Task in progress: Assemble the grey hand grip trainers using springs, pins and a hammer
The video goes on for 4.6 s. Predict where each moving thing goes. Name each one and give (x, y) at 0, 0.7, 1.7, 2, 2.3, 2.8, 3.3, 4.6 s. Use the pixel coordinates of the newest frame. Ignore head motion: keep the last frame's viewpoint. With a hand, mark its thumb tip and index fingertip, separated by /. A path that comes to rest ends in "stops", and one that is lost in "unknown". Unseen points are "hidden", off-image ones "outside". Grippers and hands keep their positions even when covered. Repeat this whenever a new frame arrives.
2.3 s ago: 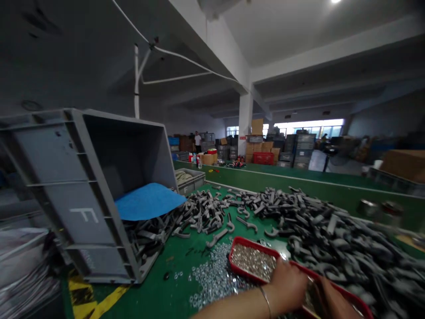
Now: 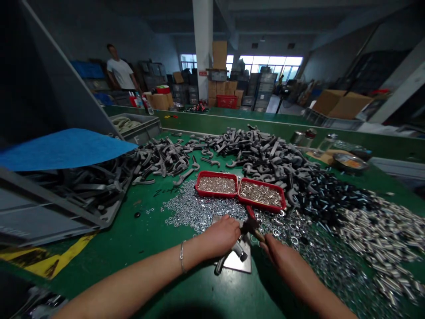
wooden-handled claw hammer: (260, 237) (283, 227) (292, 252) stops
red-handled screwdriver: (250, 213) (250, 213) (246, 225) (238, 224) (255, 209) hidden hidden (255, 219)
grey hand grip trainer: (236, 249) (233, 240) (231, 245) (229, 245) (230, 243) stops
left hand: (236, 239)/(238, 240) (232, 240)/(228, 220) (227, 251)/(227, 236) (228, 253)/(228, 235) (227, 246)/(225, 229) (207, 181)/(208, 182) (208, 180)/(209, 182) (228, 241)/(228, 242)
right hand: (265, 244)/(265, 248) (279, 225)/(279, 234) (240, 224)/(242, 227) (232, 228)/(237, 230) (251, 214)/(253, 215) (233, 189)/(234, 193) (228, 187)/(230, 186) (259, 261)/(259, 265)

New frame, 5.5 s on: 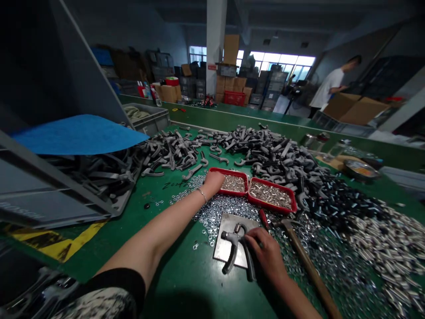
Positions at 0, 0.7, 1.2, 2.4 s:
wooden-handled claw hammer: (302, 253) (302, 253) (299, 248) (283, 250)
right hand: (247, 236)/(247, 241) (243, 242)/(238, 242) (300, 256)/(310, 261) (286, 260)/(279, 261)

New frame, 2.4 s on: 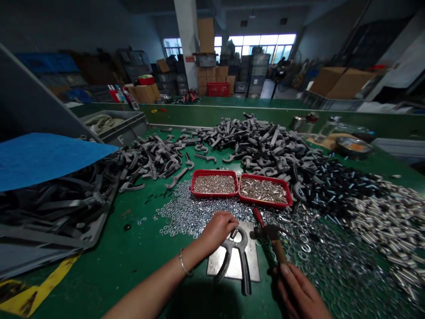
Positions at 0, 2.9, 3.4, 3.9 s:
wooden-handled claw hammer: (281, 254) (292, 286) stops
grey hand grip trainer: (234, 245) hidden (139, 262) (139, 262)
right hand: (284, 268)/(279, 266) (284, 215)/(285, 209) (287, 222)/(285, 219) (301, 231)/(296, 229)

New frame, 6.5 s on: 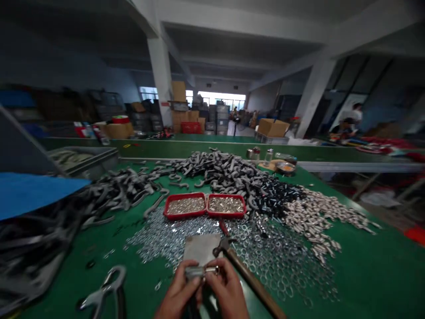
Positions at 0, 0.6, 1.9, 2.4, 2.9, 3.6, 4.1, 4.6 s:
wooden-handled claw hammer: (244, 271) (234, 267) (233, 237) stops
short grey grip handle: (194, 273) (181, 288) (188, 253) (195, 256) (202, 260) (193, 278) (192, 280) (198, 287)
steel coil spring: (211, 269) (181, 267) (182, 245) (190, 245) (198, 245) (191, 264) (187, 265) (193, 278)
left hand: (199, 290)/(197, 279) (185, 271)/(189, 279) (194, 242)/(196, 248) unknown
right hand: (207, 275)/(207, 272) (238, 287)/(239, 298) (254, 220)/(250, 218) (256, 218)/(255, 215) (217, 271)/(212, 258) (203, 271)/(202, 313) (196, 289)/(198, 302) (203, 279)/(203, 305)

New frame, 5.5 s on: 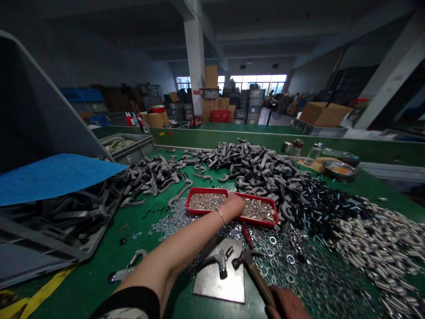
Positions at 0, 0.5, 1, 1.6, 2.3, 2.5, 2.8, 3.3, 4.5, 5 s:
wooden-handled claw hammer: (270, 277) (269, 272) (280, 280) (255, 256) (264, 267) stops
short grey grip handle: (218, 260) (218, 260) (220, 261) (220, 263) (220, 261) (224, 253) (229, 251) (228, 307) outside (225, 271)
hooked grey grip handle: (180, 193) (180, 193) (180, 193) (180, 193) (180, 191) (178, 188) (164, 192) (171, 267) outside (214, 262)
steel coil spring: (230, 252) (230, 252) (228, 251) (228, 252) (234, 250) (236, 249) (238, 248) (236, 271) hidden (231, 257)
left hand: (248, 208)/(246, 204) (242, 204)/(241, 204) (219, 245)/(217, 250) (224, 279)/(219, 234) (171, 198)/(180, 195) (174, 198)/(179, 194) (161, 194)/(163, 189) (163, 244)/(172, 241) outside (232, 219)/(234, 220)

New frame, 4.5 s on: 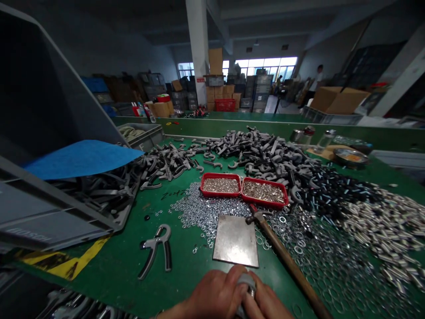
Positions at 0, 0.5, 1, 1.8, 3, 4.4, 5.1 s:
wooden-handled claw hammer: (279, 247) (279, 247) (279, 247) hidden (257, 237) (290, 248) (290, 248)
red-handled screwdriver: (254, 209) (254, 209) (254, 209) (254, 209) (254, 209) (247, 217) (250, 207)
short grey grip handle: (241, 300) (240, 243) (240, 243) (240, 243) (242, 248) (226, 237) (226, 238)
hooked grey grip handle: (247, 284) (230, 235) (230, 235) (233, 234) (234, 235) (240, 247) (240, 246)
steel coil spring: hidden (245, 232) (245, 232) (245, 233) hidden (227, 224) (227, 223)
left hand: (244, 290)/(247, 279) (246, 200)/(248, 201) (251, 189)/(251, 192) (239, 215)/(240, 217) (237, 251)/(232, 226) (229, 245)/(228, 229) (227, 245)/(228, 228)
right hand: (241, 294)/(231, 278) (263, 193)/(264, 196) (260, 190)/(256, 190) (252, 224)/(252, 227) (260, 242)/(261, 247) (238, 215)/(241, 218) (242, 205)/(243, 210)

